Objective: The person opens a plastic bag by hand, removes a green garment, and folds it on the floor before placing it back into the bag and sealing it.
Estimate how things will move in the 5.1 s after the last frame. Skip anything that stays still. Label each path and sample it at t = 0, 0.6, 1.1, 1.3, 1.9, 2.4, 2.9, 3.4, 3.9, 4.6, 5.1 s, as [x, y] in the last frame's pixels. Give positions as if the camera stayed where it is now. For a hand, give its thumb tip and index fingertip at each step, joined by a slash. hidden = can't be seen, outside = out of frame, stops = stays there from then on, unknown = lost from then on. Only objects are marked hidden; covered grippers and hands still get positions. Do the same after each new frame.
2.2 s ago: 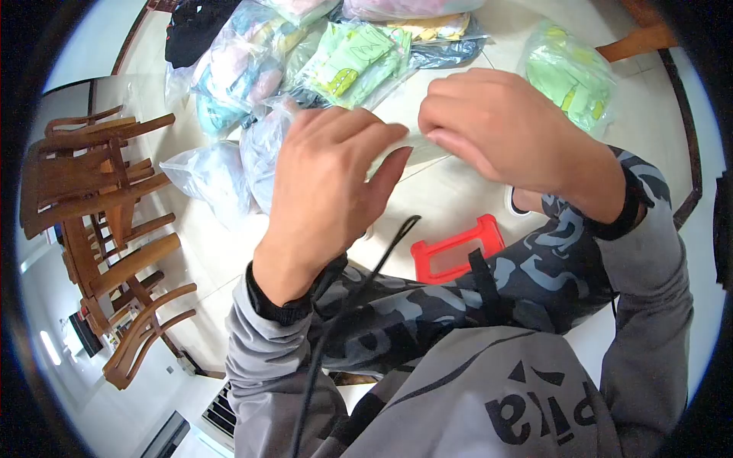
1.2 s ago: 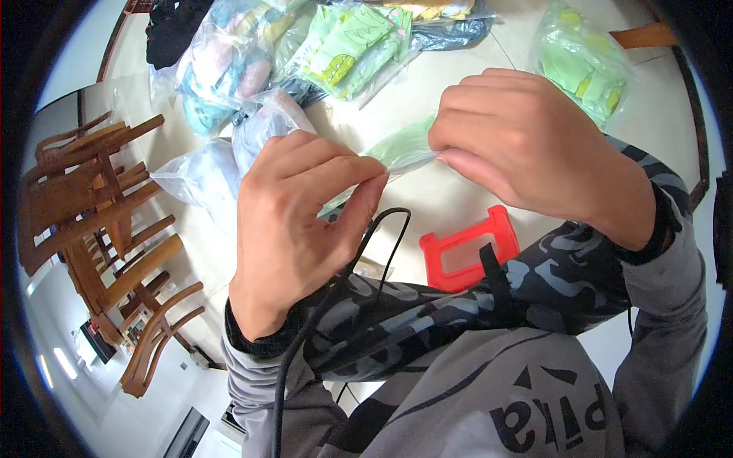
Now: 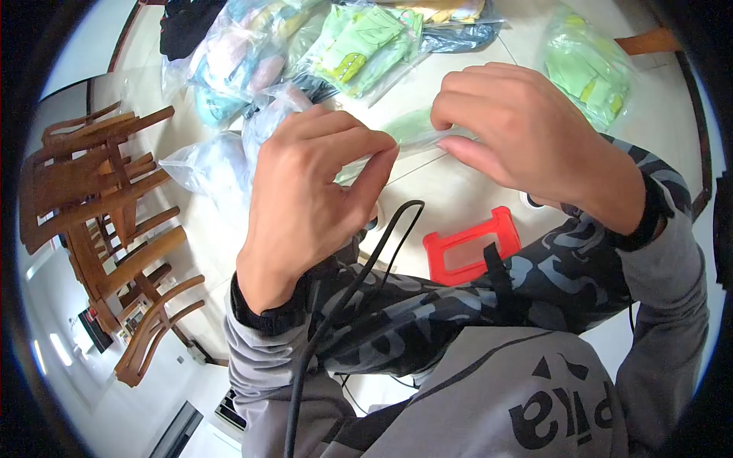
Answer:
clear zip bag with green garment: [409, 129] [412, 135] [414, 146] [412, 142] [418, 167] [410, 197] [390, 233] [396, 257] [431, 282] [469, 223] [444, 188]
left hand: [379, 157]/[380, 148] [386, 161]/[387, 148] [386, 160]/[389, 147] [390, 161]/[393, 149] [399, 157]/[399, 146] [390, 168]/[386, 150] [344, 221]/[336, 204] [352, 245]/[353, 232] [405, 252]/[399, 241] [432, 219]/[431, 210] [413, 194]/[407, 189]
right hand: [455, 142]/[457, 121] [448, 140]/[447, 125] [443, 145]/[447, 129] [437, 151]/[441, 138] [431, 144]/[438, 136] [421, 162]/[423, 147] [394, 202]/[388, 175] [392, 236]/[394, 213] [455, 248]/[458, 229] [480, 197]/[481, 186] [463, 167]/[461, 153]

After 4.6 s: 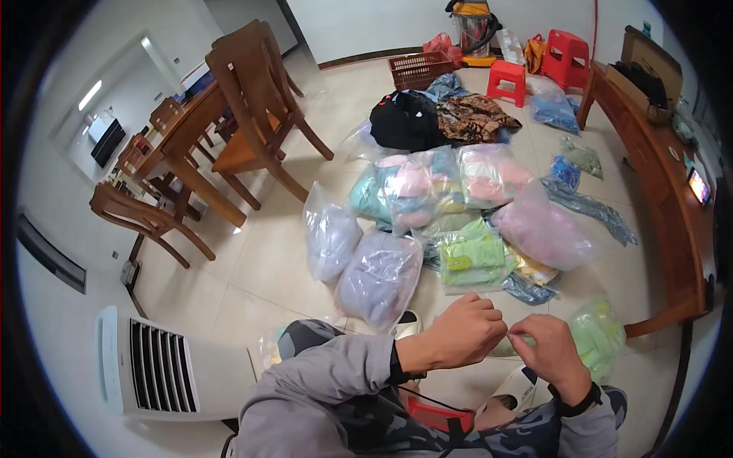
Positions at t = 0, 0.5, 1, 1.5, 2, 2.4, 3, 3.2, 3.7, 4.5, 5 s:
clear zip bag with green garment: [504, 347] [498, 335] [495, 338] [500, 330] [494, 336] [491, 336] [491, 334] [491, 336] [490, 339] [490, 343] [490, 346]
left hand: [492, 340]/[495, 335] [486, 332]/[487, 327] [487, 334]/[493, 329] [484, 336]/[492, 330] [480, 343]/[486, 338] [476, 346]/[481, 342] [474, 346]/[479, 341] [475, 347]/[481, 343] [473, 352]/[480, 348] [473, 356]/[481, 352] [478, 349]/[486, 344]
right hand: [513, 339]/[516, 335] [509, 332]/[512, 327] [502, 339]/[506, 334] [506, 341]/[512, 335] [498, 348]/[503, 343] [495, 350]/[501, 345] [497, 349]/[499, 341] [498, 350]/[499, 342] [496, 352]/[499, 347] [494, 357]/[496, 353] [499, 352]/[502, 348]

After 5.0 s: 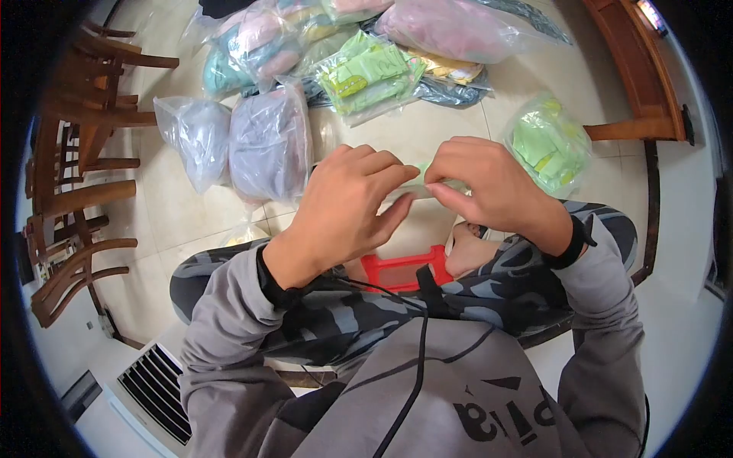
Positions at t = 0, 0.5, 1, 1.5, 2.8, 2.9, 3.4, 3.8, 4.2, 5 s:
clear zip bag with green garment: [418, 183] [417, 185] [417, 186] [416, 179] [418, 181] [418, 178] [420, 177] [414, 168] [416, 178] [416, 175]
left hand: [401, 194]/[411, 184] [397, 200]/[406, 190] [397, 204]/[403, 195] [398, 205]/[400, 200] [405, 196]/[405, 185] stops

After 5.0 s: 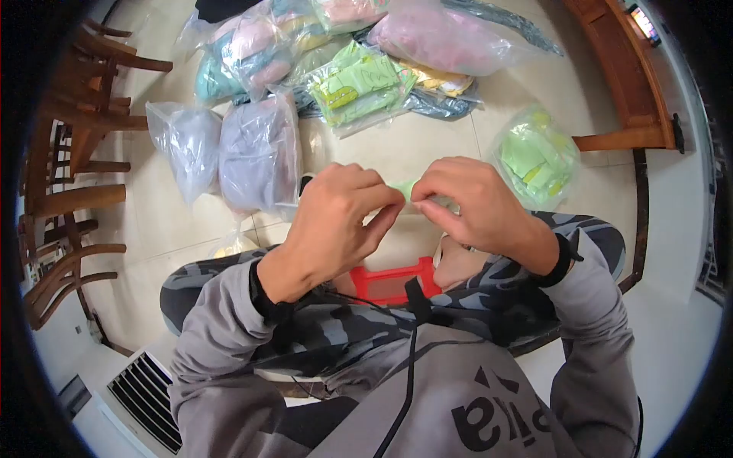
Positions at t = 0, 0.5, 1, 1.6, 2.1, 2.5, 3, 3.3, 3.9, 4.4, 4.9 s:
left hand: [389, 212]/[396, 205] [388, 204]/[393, 196] [391, 205]/[396, 199] [388, 216]/[387, 213] [385, 218]/[390, 212] [385, 219]/[392, 212] [383, 215]/[386, 208] [381, 209]/[381, 202] [388, 208]/[392, 197] [386, 209]/[393, 200] [394, 217]/[397, 207]

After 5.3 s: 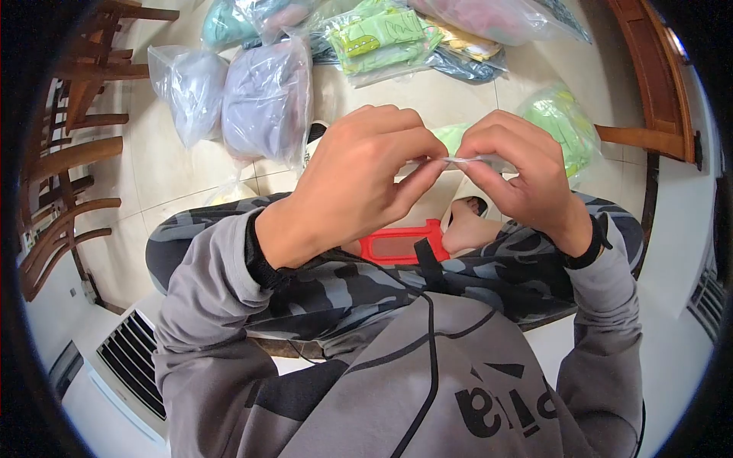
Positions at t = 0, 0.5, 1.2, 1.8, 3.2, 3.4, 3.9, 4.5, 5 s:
left hand: [430, 166]/[433, 157] [427, 163]/[431, 154] [427, 166]/[424, 160] [431, 168]/[425, 163] [419, 163]/[425, 156] [420, 162]/[427, 156] [422, 160]/[428, 150] [417, 141]/[421, 134] [420, 142]/[421, 135]
right hand: [462, 166]/[470, 153] [464, 163]/[463, 153] [461, 166]/[460, 153] [460, 167]/[462, 153] [467, 157]/[466, 147] [467, 161]/[470, 150] [469, 158]/[474, 149] [475, 141]/[479, 125] [476, 144]/[481, 134]

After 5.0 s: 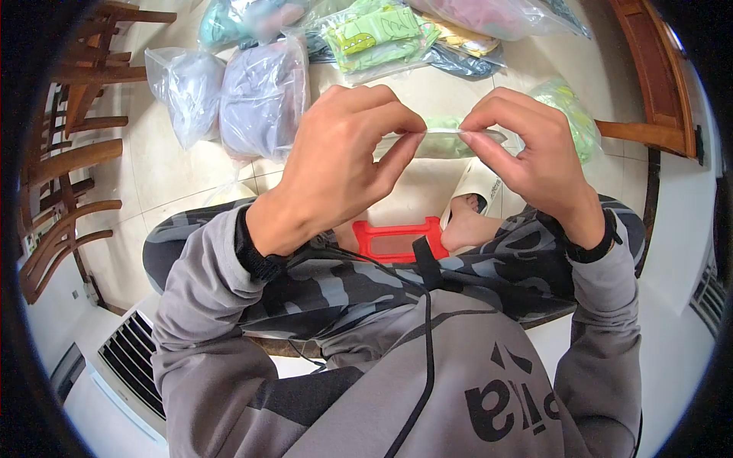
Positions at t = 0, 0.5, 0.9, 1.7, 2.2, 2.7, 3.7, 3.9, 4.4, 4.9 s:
clear zip bag with green garment: [441, 137] [438, 131] [438, 148] [438, 126] [437, 129] [420, 131] [424, 141] [431, 144] [439, 144] [432, 139]
right hand: [469, 138]/[474, 128] [466, 142]/[468, 127] [461, 150]/[464, 139] [482, 121]/[477, 99] [475, 122]/[469, 106] [471, 119]/[470, 99] [454, 151]/[449, 132] [455, 159]/[453, 144] [469, 147]/[479, 144] [450, 162]/[452, 148]

